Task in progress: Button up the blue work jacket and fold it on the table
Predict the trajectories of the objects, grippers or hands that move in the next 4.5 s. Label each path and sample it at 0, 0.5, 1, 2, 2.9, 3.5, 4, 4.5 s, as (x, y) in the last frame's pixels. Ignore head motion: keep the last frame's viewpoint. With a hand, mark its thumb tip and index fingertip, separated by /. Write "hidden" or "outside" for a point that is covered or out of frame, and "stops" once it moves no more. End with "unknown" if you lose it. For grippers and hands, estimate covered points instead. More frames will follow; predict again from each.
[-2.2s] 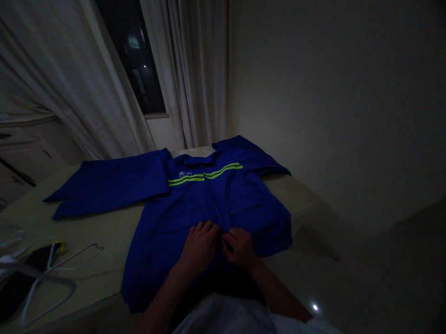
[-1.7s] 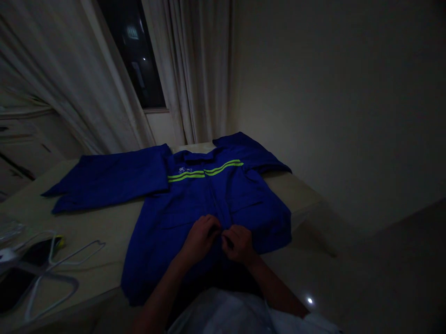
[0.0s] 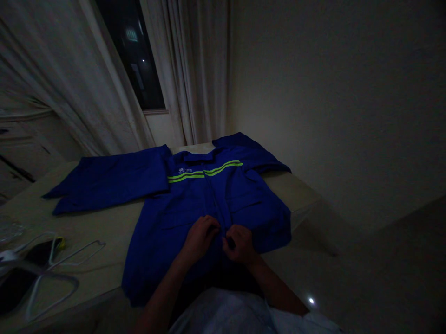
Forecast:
left hand: (216, 228)/(219, 229) (216, 228)/(219, 229) (216, 228)/(220, 230) (210, 226)/(217, 222) (211, 233)/(223, 224) (212, 233)/(223, 224) (179, 193)/(175, 188) (187, 179)/(185, 176)
right hand: (224, 237)/(226, 240) (224, 237)/(226, 239) (223, 237)/(225, 240) (220, 234)/(220, 228) (275, 161)/(276, 162) (235, 158)/(228, 155) (228, 171)/(225, 164) (271, 156)/(285, 152)

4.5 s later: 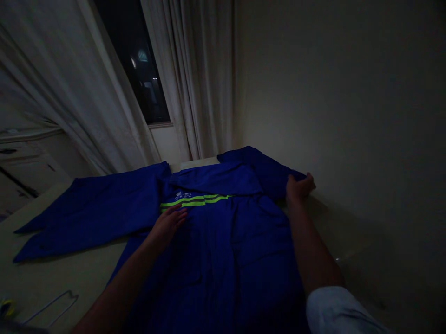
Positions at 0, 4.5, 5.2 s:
blue work jacket with neon stripes: (213, 241) (190, 259) (190, 217)
left hand: (183, 210)/(181, 205) (57, 322)/(48, 277) (122, 247)/(120, 246)
right hand: (290, 176)/(309, 172) (324, 180)/(311, 167) (255, 214)/(264, 200)

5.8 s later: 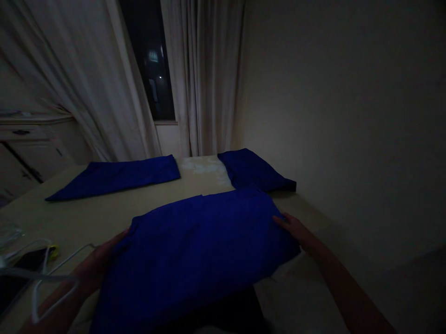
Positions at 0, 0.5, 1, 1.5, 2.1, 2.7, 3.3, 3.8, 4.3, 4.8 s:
blue work jacket with neon stripes: (206, 247) (243, 230) (259, 164) (256, 169) stops
blue work jacket with neon stripes: (118, 177) (118, 177) (118, 177) (118, 177) (160, 179) (194, 201) (196, 226) (201, 221) (202, 223) (197, 217)
left hand: (136, 231)/(136, 233) (169, 244)/(168, 239) (237, 225)/(237, 222) (187, 200)/(190, 202) (158, 191)/(161, 187) (153, 202)/(157, 198) (183, 211)/(180, 201) (174, 193)/(176, 188) (177, 194)/(173, 196) (196, 196)/(199, 195)
right hand: (270, 216)/(268, 215) (292, 199)/(284, 186) (231, 156)/(237, 151) (191, 167)/(195, 168) (220, 167)/(222, 171) (235, 198)/(234, 199) (222, 208)/(222, 194) (283, 190)/(260, 195) (219, 193)/(219, 184) (202, 189)/(198, 184)

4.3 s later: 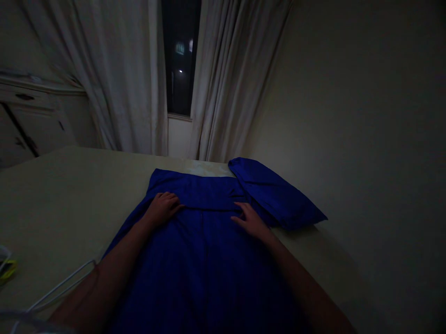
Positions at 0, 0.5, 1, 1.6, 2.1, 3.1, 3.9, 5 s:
blue work jacket with neon stripes: (206, 249) (202, 241) (197, 244) (197, 241) (197, 244) (196, 246) (195, 242) (193, 248)
left hand: (183, 208)/(178, 208) (205, 216)/(209, 214) (124, 178)/(99, 172) (129, 191)/(110, 180) (133, 190)/(122, 181) (134, 190)/(127, 181) stops
right hand: (234, 217)/(234, 205) (214, 208)/(210, 200) (212, 208)/(214, 199) (209, 186)/(207, 186) (311, 187)/(316, 181) (202, 183)/(201, 175) (198, 180)/(200, 178) (200, 182)/(200, 181)

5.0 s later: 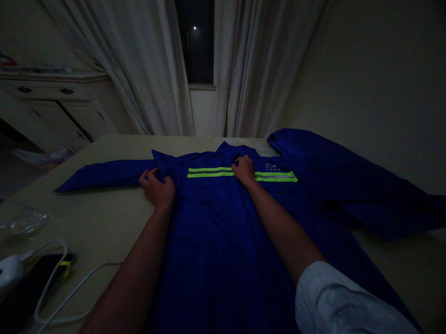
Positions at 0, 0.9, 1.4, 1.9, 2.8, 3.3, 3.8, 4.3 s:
blue work jacket with neon stripes: (233, 237) (233, 238) (234, 241) (241, 252) (255, 276) (257, 274) (262, 276) (268, 290)
left hand: (166, 179)/(159, 170) (166, 179)/(159, 169) (167, 179)/(160, 170) (167, 179)/(157, 170) outside/(228, 304) (262, 320)/(264, 279) (258, 315)/(259, 277) outside/(256, 321)
right hand: (234, 164)/(234, 162) (233, 166)/(232, 164) (240, 188)/(239, 187) (263, 277)/(264, 280) outside outside outside outside

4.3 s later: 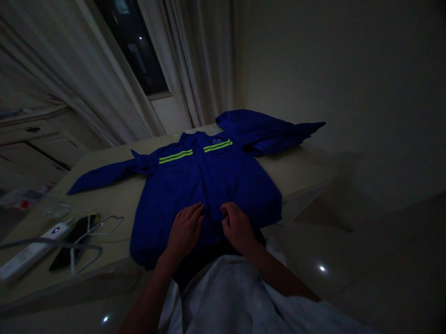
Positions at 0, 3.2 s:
left hand: (202, 216)/(205, 205) (216, 249)/(213, 252)
right hand: (229, 218)/(219, 211) (217, 246)/(217, 239)

